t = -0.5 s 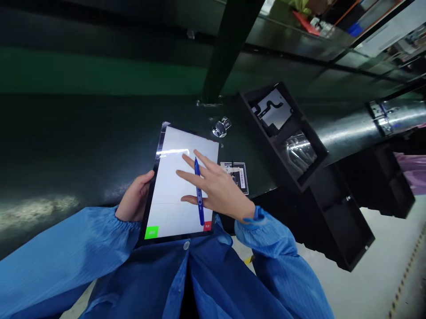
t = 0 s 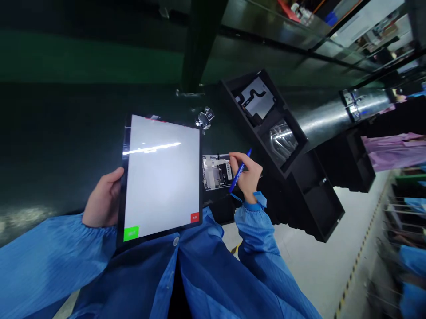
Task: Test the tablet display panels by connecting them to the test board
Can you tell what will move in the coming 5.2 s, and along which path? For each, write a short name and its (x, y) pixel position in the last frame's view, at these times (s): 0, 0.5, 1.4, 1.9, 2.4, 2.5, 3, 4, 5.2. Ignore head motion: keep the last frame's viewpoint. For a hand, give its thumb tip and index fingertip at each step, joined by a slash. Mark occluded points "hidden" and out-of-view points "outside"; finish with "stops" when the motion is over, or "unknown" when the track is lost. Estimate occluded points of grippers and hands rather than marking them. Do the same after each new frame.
tablet display panel: (162, 179) (163, 178) (56, 68) outside outside outside outside outside hidden
tablet display panel: (283, 142) (283, 142) (283, 142) (283, 142) (283, 142) (283, 142) (280, 145) (191, 162) (156, 164)
blue pen: (240, 172) (229, 171) (218, 142) (222, 131) (296, 178) (288, 175) (283, 178) (248, 172) (189, 200)
right hand: (233, 158)/(228, 156) (223, 160)/(218, 159) (208, 143)/(206, 134) (212, 125)/(212, 110) (293, 170)/(304, 168) (289, 169)/(296, 168) (286, 170)/(289, 167) (231, 153)/(239, 132) (159, 191)/(174, 202)

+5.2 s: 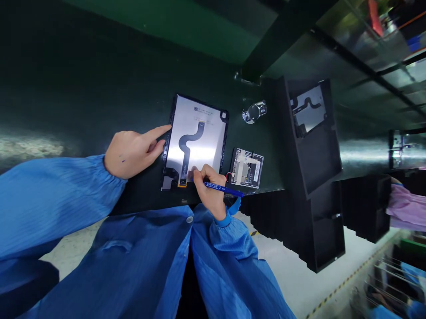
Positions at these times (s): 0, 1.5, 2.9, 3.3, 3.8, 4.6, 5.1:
blue pen: (221, 189) (263, 161) (249, 169) (249, 169) (249, 169) (246, 168) (232, 176)
left hand: (162, 140)/(166, 125) (227, 162)/(228, 155) (226, 166)/(224, 163) (226, 166)/(224, 164) (226, 166)/(225, 164) (228, 166)/(225, 165) (164, 150)/(158, 133)
right hand: (196, 170)/(206, 185) (251, 152)/(250, 149) (240, 159)/(238, 157) (239, 160)/(237, 157) (239, 160)/(237, 157) (233, 163)/(236, 155) (212, 185)/(226, 148)

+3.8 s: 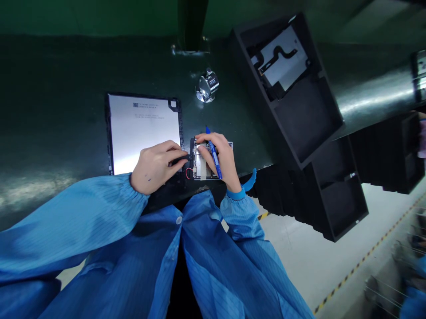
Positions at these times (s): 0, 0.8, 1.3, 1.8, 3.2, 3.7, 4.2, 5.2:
tablet display panel: (145, 141) (145, 141) (148, 150) (185, 159) hidden hidden (140, 149) (156, 155)
blue pen: (214, 153) (210, 153) (191, 166) (239, 164) (230, 162) (234, 160) (190, 192) (213, 109)
clear protective film: hidden hidden hidden hidden hidden hidden (131, 143) (141, 150)
left hand: (186, 157)/(187, 154) (188, 156)/(188, 156) (84, 161)/(87, 143) (123, 171)/(158, 173) unknown
right hand: (199, 147)/(197, 144) (193, 151)/(194, 141) (172, 182)/(172, 137) (208, 167)/(223, 106) (222, 150)/(222, 158) (225, 148)/(226, 157) (163, 184)/(161, 176) (188, 86)/(193, 88)

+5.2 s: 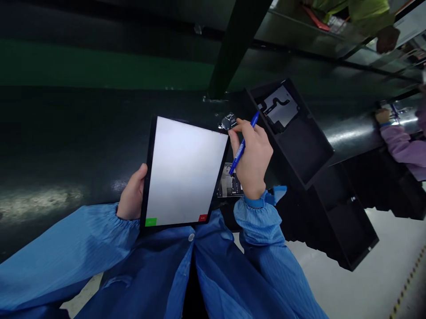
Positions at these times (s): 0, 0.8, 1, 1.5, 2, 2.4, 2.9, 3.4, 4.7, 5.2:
tablet display panel: (184, 173) (187, 169) (186, 173) (182, 179) (185, 181) (185, 182) (184, 181) (184, 181) (179, 172) (173, 172)
blue pen: (244, 143) (254, 206) (258, 203) (222, 147) (213, 131) (212, 131) (210, 131) (205, 130) (254, 174) (243, 176)
clear protective film: (186, 168) (185, 169) (185, 175) (143, 168) (125, 129) (124, 125) (125, 123) (118, 124) (179, 168) (175, 169)
left hand: (146, 166)/(162, 163) (142, 163)/(156, 162) (152, 162)/(169, 165) (157, 163)/(172, 165) (151, 158)/(174, 163) (151, 158)/(175, 162) unknown
right hand: (230, 129)/(229, 129) (220, 205)/(224, 207) (216, 203)/(224, 209) (196, 167)/(201, 128) (197, 124)/(193, 109) (202, 124)/(193, 111) (200, 123)/(191, 113) (196, 131)/(188, 109) (242, 163)/(239, 161) (236, 168)/(232, 168)

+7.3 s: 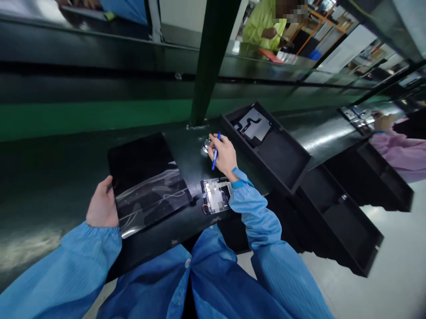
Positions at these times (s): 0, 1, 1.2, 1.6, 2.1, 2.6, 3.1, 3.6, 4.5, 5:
tablet display panel: hidden (176, 96) (198, 107) stops
tablet display panel: (253, 126) (253, 126) (253, 126) (253, 126) (252, 123) (260, 115) (278, 86) (237, 98) (129, 128) (174, 189)
blue pen: (216, 152) (245, 152) (296, 169) (278, 175) (277, 172) (276, 172) (277, 172) (236, 198) (237, 190) (240, 187)
right hand: (210, 147)/(208, 145) (244, 144)/(239, 144) (290, 159)/(286, 156) (277, 171)/(277, 168) (277, 170)/(276, 167) (277, 170)/(275, 167) (276, 169)/(276, 166) (223, 199)/(226, 184) (224, 177)/(215, 172) (220, 184)/(214, 163)

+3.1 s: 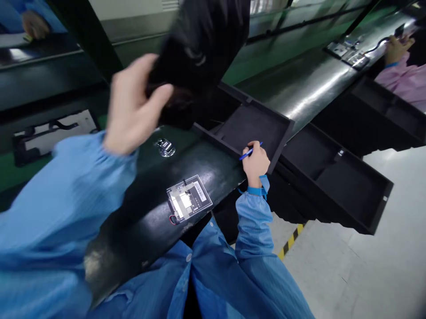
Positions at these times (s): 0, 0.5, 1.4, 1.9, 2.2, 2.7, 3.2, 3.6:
tablet display panel: (200, 53) (145, 89) (21, 172) (112, 214) (114, 236) (119, 202) (129, 196) (129, 196)
blue pen: (250, 152) (197, 198) (185, 193) (184, 191) (162, 172) (172, 198) (156, 224) (156, 222)
right hand: (247, 149)/(248, 145) (185, 202)/(184, 186) (168, 183)/(164, 178) (163, 193)/(157, 170) (144, 184)/(130, 174) (154, 187)/(160, 189) (129, 225)/(144, 229) (131, 220)/(145, 224)

